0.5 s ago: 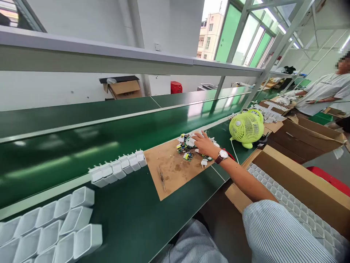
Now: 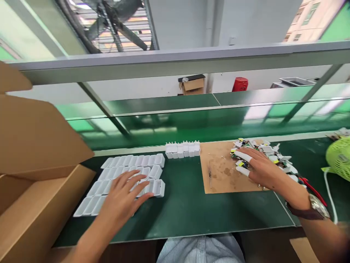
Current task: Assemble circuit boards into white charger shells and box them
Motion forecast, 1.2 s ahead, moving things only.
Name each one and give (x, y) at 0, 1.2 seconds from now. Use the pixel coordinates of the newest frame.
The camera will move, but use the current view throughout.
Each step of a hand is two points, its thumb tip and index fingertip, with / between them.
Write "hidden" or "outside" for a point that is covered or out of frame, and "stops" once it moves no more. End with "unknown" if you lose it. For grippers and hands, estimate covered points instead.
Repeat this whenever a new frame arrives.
left hand: (151, 191)/(151, 181) (137, 209)/(145, 197)
right hand: (243, 164)/(234, 153) (160, 171)/(156, 161)

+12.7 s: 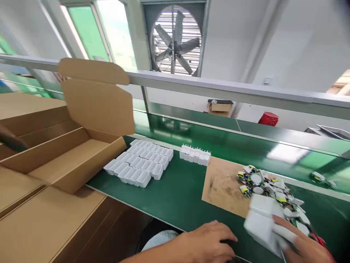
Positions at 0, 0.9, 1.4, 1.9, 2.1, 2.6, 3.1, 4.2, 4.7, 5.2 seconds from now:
white charger shell: hidden (153, 181) (156, 179) (156, 179) (156, 179) (156, 179) (161, 181) (165, 176) stops
white charger shell: hidden (149, 196) (149, 196) (148, 195) (150, 197) (180, 174) (168, 165) stops
white charger shell: hidden (139, 197) (144, 199) (157, 173) (162, 164) (172, 156) stops
bunch of assembled white chargers: (188, 153) (188, 153) (188, 153) (188, 153) (188, 153) (188, 153) (188, 153) (193, 155) (192, 167) (192, 182)
left hand: (231, 261)/(234, 257) (134, 203)/(133, 191) (139, 203)/(141, 198) unknown

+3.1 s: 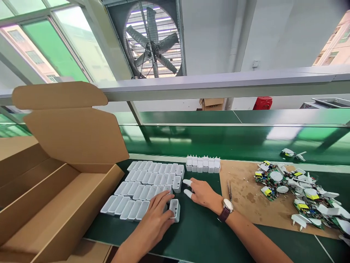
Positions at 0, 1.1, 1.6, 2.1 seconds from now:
white charger shell: (174, 210) (177, 199) stops
bunch of assembled white chargers: (195, 164) (201, 165) (205, 180) (210, 200)
left hand: (168, 214)/(170, 219) (198, 172)/(202, 158) unknown
right hand: (186, 192)/(184, 188) (223, 187)/(219, 183) unknown

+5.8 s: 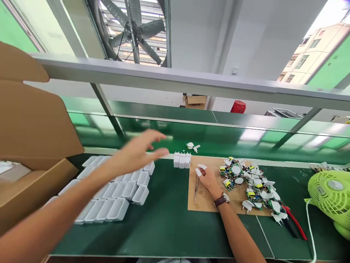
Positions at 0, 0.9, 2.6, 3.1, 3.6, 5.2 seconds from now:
bunch of assembled white chargers: (182, 161) (183, 162) (31, 169) (34, 167) stops
circuit board with white plug cap: (192, 147) (192, 147) (192, 147) (192, 147) (158, 144) (186, 194)

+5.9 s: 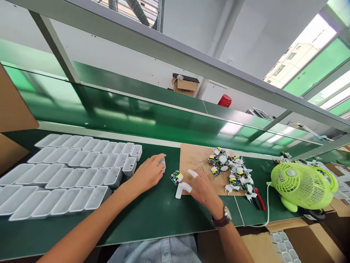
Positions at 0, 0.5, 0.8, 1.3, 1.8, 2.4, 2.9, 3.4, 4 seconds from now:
circuit board with white plug cap: (178, 181) (181, 166) (183, 160) (183, 163) (173, 166) (172, 169) (171, 170) (171, 168) (173, 172)
left hand: (161, 169)/(162, 172) (162, 170)/(161, 152) (161, 170)/(160, 151) (166, 179)/(163, 157) (163, 170)/(166, 156) (163, 170)/(169, 158) (163, 171)/(169, 158) (165, 170)/(169, 158) (168, 175)/(171, 161)
right hand: (186, 182)/(187, 172) (186, 173)/(180, 158) (188, 165)/(182, 152) (187, 166)/(183, 154) (178, 173)/(175, 158) (178, 175)/(173, 160) (178, 176)/(172, 160) (177, 173)/(173, 158) (173, 175)/(171, 161)

